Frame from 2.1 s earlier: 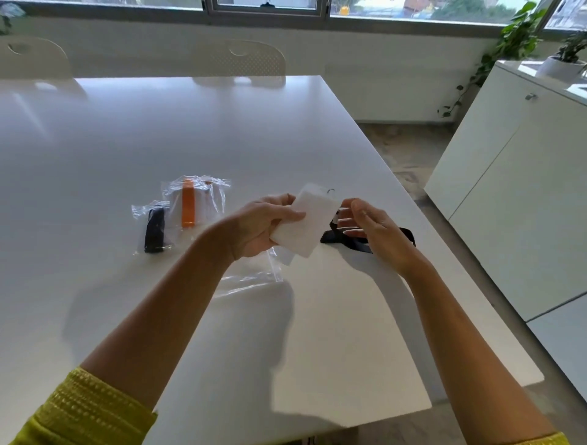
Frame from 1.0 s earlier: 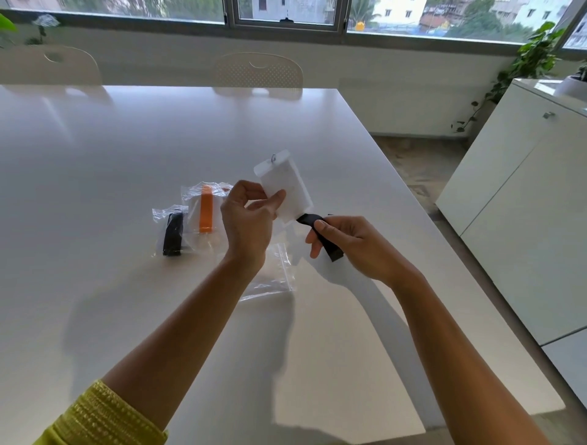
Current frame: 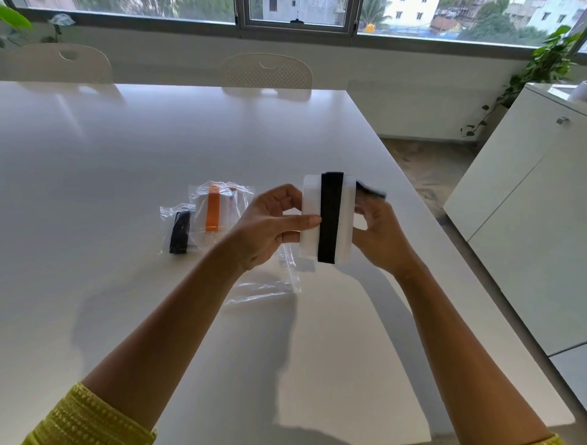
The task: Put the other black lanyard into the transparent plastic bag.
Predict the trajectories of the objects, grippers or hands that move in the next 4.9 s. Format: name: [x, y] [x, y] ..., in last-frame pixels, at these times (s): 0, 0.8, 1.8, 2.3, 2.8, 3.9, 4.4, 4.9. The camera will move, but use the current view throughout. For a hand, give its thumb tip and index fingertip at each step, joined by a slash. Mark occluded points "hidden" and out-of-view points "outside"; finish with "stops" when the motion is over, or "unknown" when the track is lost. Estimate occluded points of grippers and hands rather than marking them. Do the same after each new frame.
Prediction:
badge holder with black lanyard: [328, 218] [298, 191] [322, 223] [336, 245] [325, 233] stops
transparent plastic bag: [268, 273] [268, 273] [268, 273] [268, 273] [264, 276] [303, 217] [300, 210] [295, 219]
left hand: [312, 217]/[310, 204] [289, 194]/[278, 190] [308, 231]/[309, 232] [280, 294]/[284, 235] [288, 279]/[287, 226] [295, 205]/[300, 209] [294, 209]/[298, 211] [285, 204]/[282, 210]
right hand: [331, 212]/[330, 188] [315, 226]/[302, 245] [339, 209]/[323, 220] [344, 239]/[353, 241] [310, 237]/[311, 231] [303, 212]/[304, 214] [307, 212]/[304, 213] [322, 203]/[325, 202]

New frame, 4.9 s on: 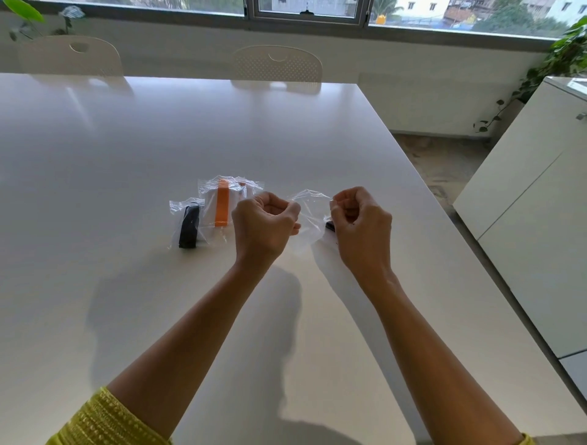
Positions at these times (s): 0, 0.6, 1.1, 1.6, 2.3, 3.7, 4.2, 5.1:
badge holder with black lanyard: [332, 227] [332, 227] [332, 227] [332, 227] [350, 240] [350, 243] [344, 229] [326, 221]
transparent plastic bag: [309, 217] [297, 217] [301, 225] [308, 228] [302, 226] [300, 233] [298, 226] [321, 226]
left hand: [296, 200]/[293, 207] [277, 183]/[277, 192] [279, 188]/[272, 186] [323, 246]/[316, 200] [320, 244]/[312, 204] [318, 250]/[307, 211] [313, 249]/[300, 192] [348, 240]/[322, 185]
right hand: [334, 199]/[337, 199] [323, 217]/[317, 207] [313, 253]/[315, 199] [308, 233]/[309, 212] [351, 237]/[362, 238] [346, 240]/[355, 231] [340, 216]/[346, 207] [322, 205]/[326, 194]

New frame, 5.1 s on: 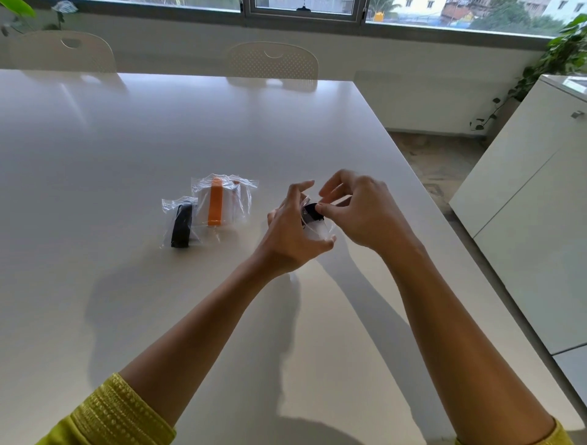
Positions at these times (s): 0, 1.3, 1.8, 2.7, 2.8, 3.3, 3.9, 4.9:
badge holder with black lanyard: [315, 220] [311, 230] [310, 220] [307, 227] [304, 226] [303, 225] [302, 225] [301, 220]
left hand: [341, 239]/[316, 184] [293, 209]/[297, 203] [289, 207]/[292, 200] [291, 213]/[295, 205] [290, 213]/[292, 207] [283, 209]/[288, 202] [285, 210]/[288, 201] [284, 200]/[288, 198]
right hand: [315, 203]/[319, 193] [343, 214]/[337, 205] [342, 209]/[338, 203] [337, 217]/[336, 211] [336, 217]/[335, 213] [339, 215]/[336, 208] [332, 214]/[330, 210] [334, 204]/[331, 204]

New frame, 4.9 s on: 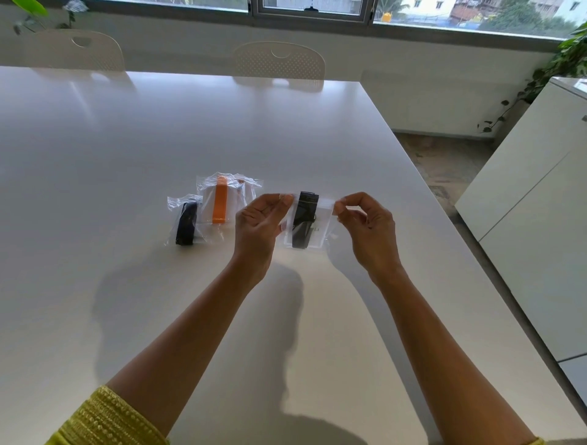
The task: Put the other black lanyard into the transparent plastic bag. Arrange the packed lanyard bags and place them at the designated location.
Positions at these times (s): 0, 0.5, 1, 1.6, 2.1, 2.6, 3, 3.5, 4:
badge holder with black lanyard: [305, 220] [299, 219] [276, 231] [123, 217] [102, 223] [117, 221] [138, 216] [161, 207] [156, 207]
transparent plastic bag: [307, 222] [301, 222] [279, 232] [128, 216] [106, 223] [114, 218] [132, 213] [162, 205] [157, 205]
packed black lanyard bag: [186, 222] [186, 222] [186, 222] [186, 222] [178, 243] [183, 218] [157, 199] [141, 222] [139, 222]
left hand: [288, 199]/[293, 197] [284, 197]/[288, 198] [275, 216]/[277, 205] [127, 196]/[123, 198] [107, 204]/[101, 205] [99, 204]/[111, 199] [135, 191]/[157, 194] [144, 207]/[146, 197] [144, 207]/[149, 198]
right hand: [338, 205]/[335, 204] [334, 201]/[337, 189] [307, 201]/[311, 185] [182, 246]/[182, 214] [145, 270]/[177, 237] [177, 223]/[195, 206] [154, 218]/[156, 197] [209, 196]/[231, 185] [205, 186]/[228, 189]

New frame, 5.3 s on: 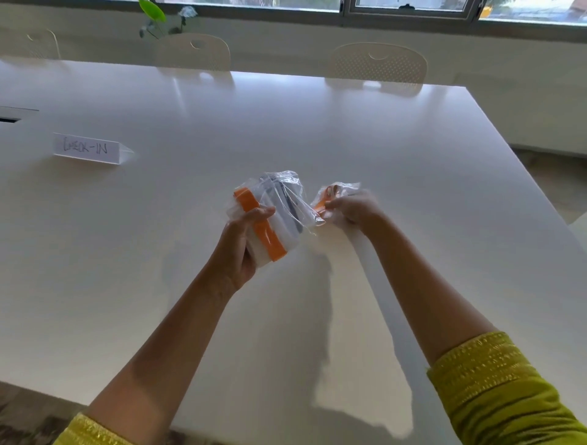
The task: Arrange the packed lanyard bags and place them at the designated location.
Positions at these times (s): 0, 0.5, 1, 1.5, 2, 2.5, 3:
badge holder with black lanyard: [290, 205] [275, 218] [205, 215] [103, 186] [63, 175] [66, 173] [71, 175]
transparent plastic bag: [292, 203] [277, 217] [207, 213] [104, 185] [64, 174] [67, 172] [74, 174]
packed black lanyard bag: [272, 211] [258, 224] [185, 227] [82, 191] [42, 173] [49, 172] [53, 171]
packed orange lanyard bag: [260, 225] [244, 230] [180, 229] [77, 194] [32, 176] [40, 169] [42, 165]
packed orange lanyard bag: [337, 201] [297, 219] [223, 213] [112, 183] [70, 172] [73, 169] [83, 173]
left hand: [273, 212]/[271, 195] [255, 219]/[256, 206] [183, 214]/[187, 208] [62, 178]/[72, 183] [37, 171]/[30, 163] [43, 160]/[18, 137] [39, 152]/[44, 146]
right hand: [323, 204]/[332, 205] [299, 211]/[286, 214] [205, 215]/[213, 206] [90, 182]/[109, 179] [48, 171]/[78, 173] [69, 170]/[77, 174] [82, 165]/[120, 164]

